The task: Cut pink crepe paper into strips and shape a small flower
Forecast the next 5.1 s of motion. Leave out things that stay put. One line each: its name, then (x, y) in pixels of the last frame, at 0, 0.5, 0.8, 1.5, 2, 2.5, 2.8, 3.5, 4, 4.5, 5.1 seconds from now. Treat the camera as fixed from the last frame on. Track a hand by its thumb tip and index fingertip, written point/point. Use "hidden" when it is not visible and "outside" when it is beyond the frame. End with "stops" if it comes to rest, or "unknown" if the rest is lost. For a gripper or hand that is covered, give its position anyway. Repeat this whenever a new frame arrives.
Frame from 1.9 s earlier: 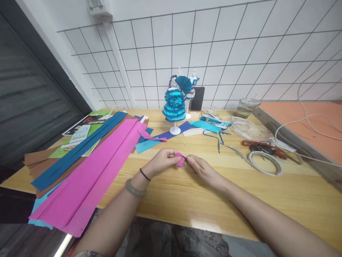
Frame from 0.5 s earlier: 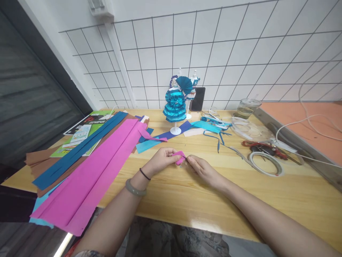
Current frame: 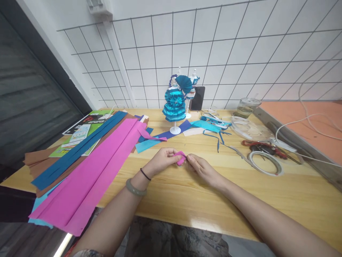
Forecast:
right hand: (188, 156)/(191, 167) (188, 157)/(192, 168) (188, 157)/(191, 168) (187, 158)/(189, 169) (188, 158)/(187, 169) (188, 157)/(187, 167) (187, 158)/(186, 168) (187, 160)/(184, 168) (187, 160)/(186, 169) stops

